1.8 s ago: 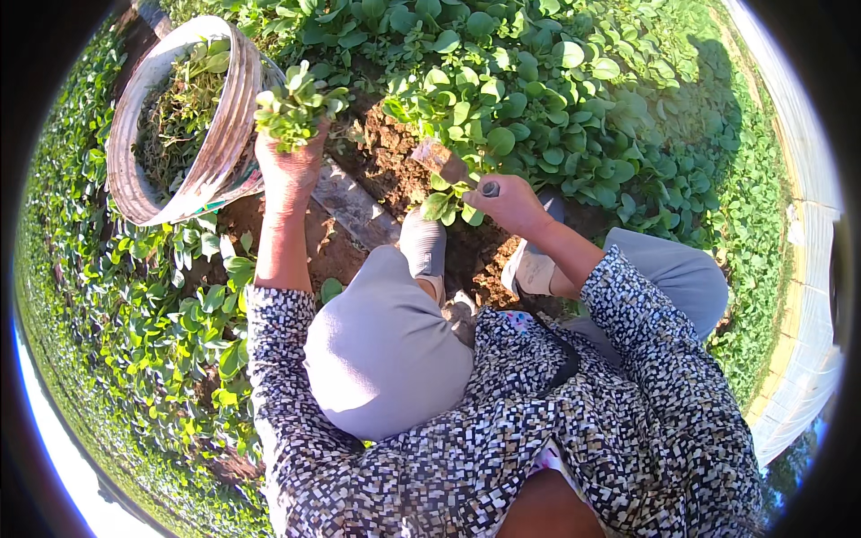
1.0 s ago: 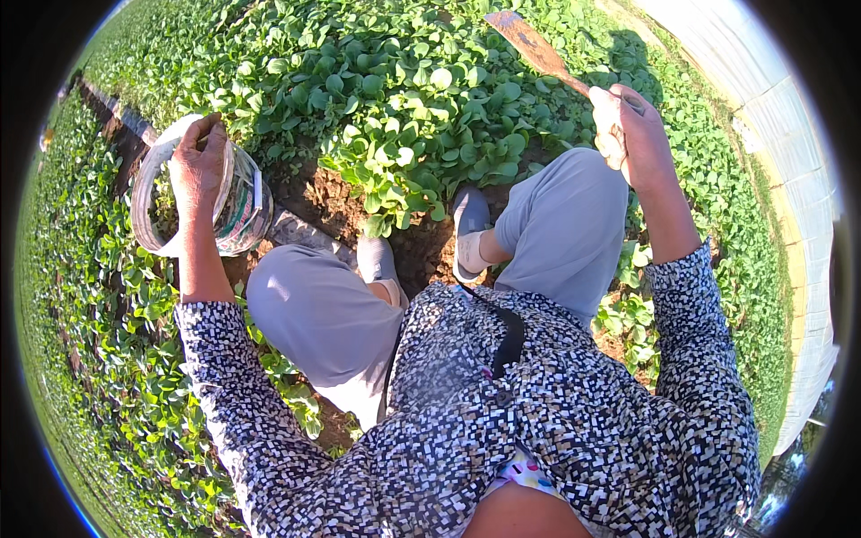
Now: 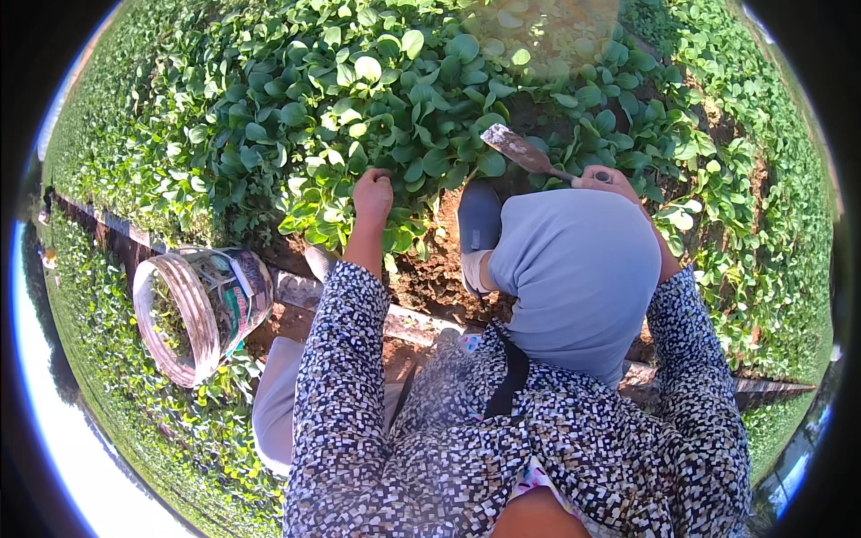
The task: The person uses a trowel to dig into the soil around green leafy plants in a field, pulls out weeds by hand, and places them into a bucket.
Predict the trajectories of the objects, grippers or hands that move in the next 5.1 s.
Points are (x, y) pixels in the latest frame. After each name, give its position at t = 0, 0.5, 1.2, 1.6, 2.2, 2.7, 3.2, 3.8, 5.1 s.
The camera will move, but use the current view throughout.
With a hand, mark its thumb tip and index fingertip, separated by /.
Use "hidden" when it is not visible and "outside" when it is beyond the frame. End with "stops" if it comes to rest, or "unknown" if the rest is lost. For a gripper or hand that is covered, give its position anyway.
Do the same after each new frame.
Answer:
metal hand trowel: (541, 164) (463, 224) (499, 194) (502, 204) (497, 205) (488, 209) (485, 208) (480, 221) (499, 193)
left hand: (385, 177)/(389, 172) (456, 254)/(470, 232) (440, 267)/(442, 259) (431, 220)/(428, 210) (433, 227)/(427, 228) (435, 222)/(430, 223) (438, 233)/(427, 231) (411, 196)/(415, 200) (417, 186)/(411, 177)
right hand: (575, 178)/(589, 190) (507, 206)/(528, 208) (534, 218)/(555, 215) (543, 231)/(548, 228) (516, 220)/(521, 217) (517, 220)/(524, 215) (515, 220)/(521, 216) (517, 232)/(533, 223) (535, 207)/(555, 210)

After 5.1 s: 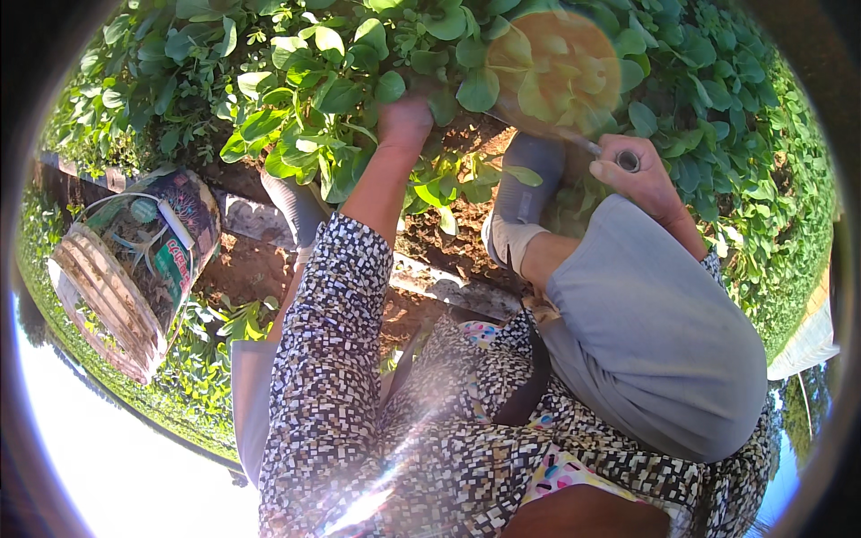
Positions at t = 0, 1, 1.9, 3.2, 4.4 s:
metal hand trowel: (552, 130) (534, 112) (513, 113) (444, 80) (425, 85)
small handful of weeds: hidden (495, 173) (433, 36) (364, 30) (323, 37)
left hand: (428, 87)/(420, 74) (491, 149)/(496, 124) (418, 17)/(423, 10) (381, 41)/(369, 38) (335, 59)/(328, 51)
right hand: (595, 166)/(614, 176) (569, 144)/(587, 157) (519, 124)/(530, 126) (469, 105)/(476, 104) (447, 115)/(454, 115)

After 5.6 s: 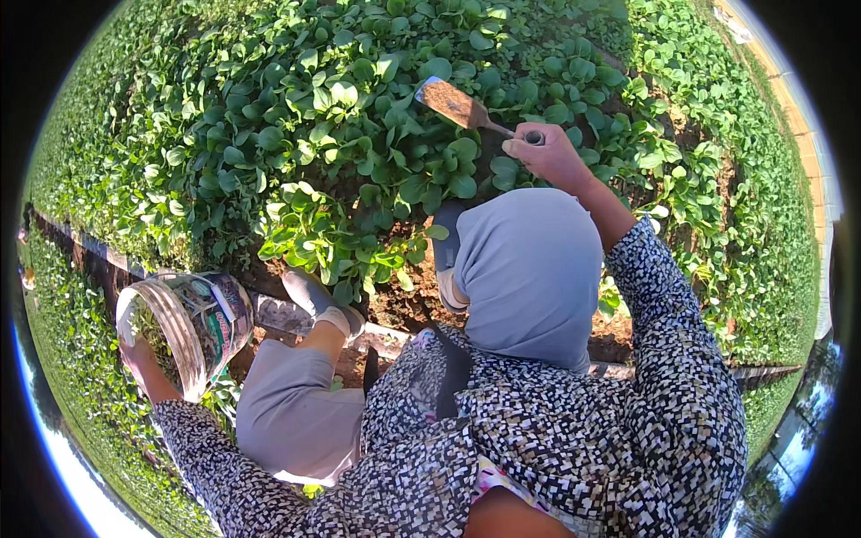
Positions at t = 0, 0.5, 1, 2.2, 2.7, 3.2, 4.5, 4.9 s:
metal hand trowel: (476, 117) (637, 281) (641, 239) (583, 59) outside hidden (589, 201) (605, 197)
left hand: (136, 330)/(118, 334) (156, 302)/(142, 271) (274, 249)/(263, 228) (360, 333)/(361, 335) (407, 319)/(406, 322) (441, 256)/(444, 265) (533, 141)/(536, 134) (542, 126)/(550, 109)
right hand: (510, 145)/(527, 157) (641, 255)/(644, 268) (647, 255)/(647, 265) (661, 93)/(653, 115) outside unknown

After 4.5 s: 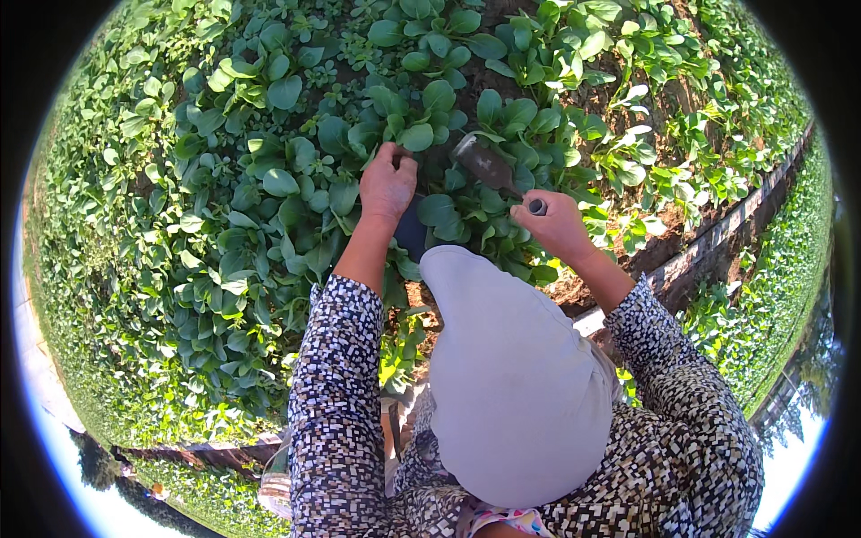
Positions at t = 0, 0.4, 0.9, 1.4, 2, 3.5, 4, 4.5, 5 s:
metal hand trowel: (503, 180) (516, 159) (475, 178) (493, 196) (500, 195) (402, 193) (420, 170) (446, 184) (431, 180)
bunch of thin-stemmed weeds: hidden hidden hidden (440, 148) hidden (350, 214) (335, 222) hidden hidden
left hand: (408, 159)/(406, 145) (404, 133)/(396, 104) (416, 152)/(413, 136) (436, 155)/(431, 137) (463, 146)/(463, 135) (331, 201)/(331, 195) (330, 216)/(317, 196) (365, 178)/(358, 167) (376, 182)/(366, 173)
right hand: (512, 209)/(530, 218) (521, 193)/(537, 203) (488, 213)/(509, 218) (505, 226)/(519, 237) (504, 223)/(518, 236) (420, 210)/(440, 206) (448, 205)/(465, 204) (473, 204)/(489, 202) (446, 198)/(461, 200)

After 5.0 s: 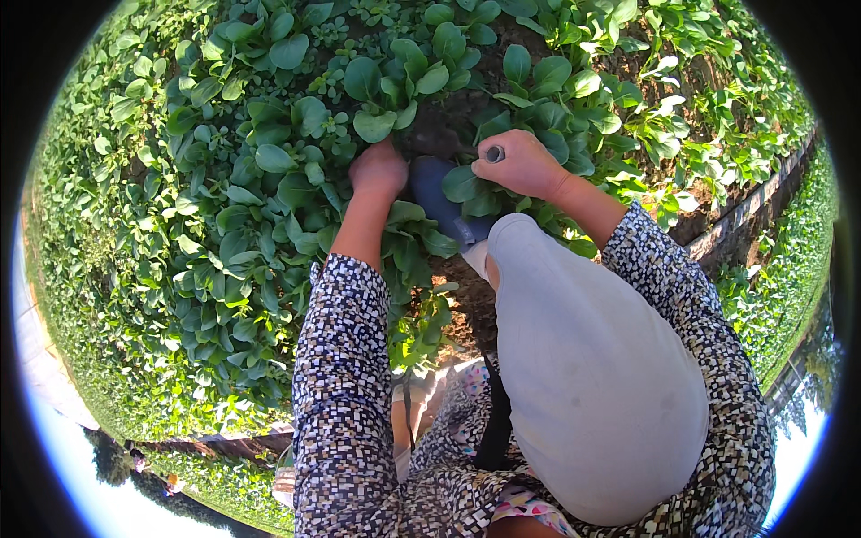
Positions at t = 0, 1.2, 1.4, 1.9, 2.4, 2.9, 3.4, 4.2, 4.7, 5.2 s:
metal hand trowel: (460, 145) (406, 164) (414, 159) (408, 159) (397, 156) (418, 111) (378, 107) (436, 57) (444, 102) (467, 125)
bunch of thin-stemmed weeds: hidden (329, 154) (316, 163) (331, 140) (331, 142) (346, 88) (340, 81) (435, 118) (431, 145) (443, 159)
left hand: (394, 150)/(382, 142) (339, 150)/(330, 151) (322, 158)/(314, 154) (342, 130)/(320, 125) (329, 130)/(325, 125) (379, 87)/(350, 74) (351, 72)/(346, 71) (439, 147)/(433, 133) (436, 182)/(439, 154) (439, 186)/(445, 153)
right hand: (477, 165)/(493, 167) (425, 191)/(429, 189) (439, 188)/(446, 185) (426, 185)/(434, 183) (421, 175)/(430, 172) (433, 137)/(458, 146) (383, 131)/(410, 130) (491, 78)/(521, 107) (482, 102)/(510, 120) (492, 119)/(521, 138)

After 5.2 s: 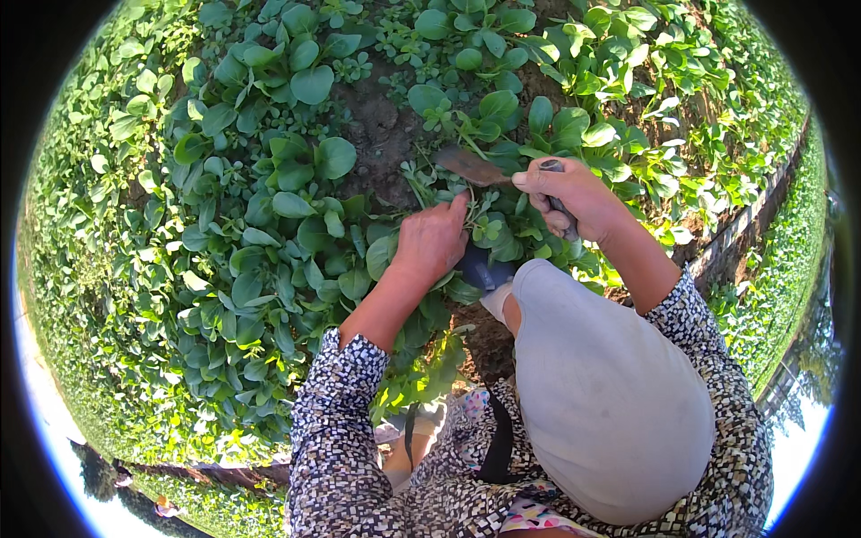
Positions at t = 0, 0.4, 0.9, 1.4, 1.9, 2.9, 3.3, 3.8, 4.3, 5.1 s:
metal hand trowel: (495, 176) (489, 174) (482, 173) (483, 171) (477, 149) (495, 129) (512, 138) (458, 132) (495, 134) (479, 109)
bunch of thin-stemmed weeds: (460, 202) (454, 205) (445, 128) (427, 143) (334, 127) (447, 63) (357, 120) (378, 76) (381, 78) (416, 27)
left hand: (456, 229)/(462, 196) (441, 241)/(447, 214) (446, 136)/(435, 118) (411, 163)/(410, 135) (353, 116)/(350, 112) (458, 93)/(448, 79) (363, 110)/(363, 104) (408, 106)/(378, 85) (411, 88)/(401, 77) (443, 66)/(421, 44)
right hand: (520, 173)/(544, 191) (498, 181)/(522, 193) (488, 195)/(518, 207) (497, 205)/(521, 206) (493, 177)/(518, 182) (498, 151)/(514, 157) (526, 164)/(545, 184) (474, 170)/(486, 173) (502, 169)/(522, 181) (483, 123)/(498, 134)

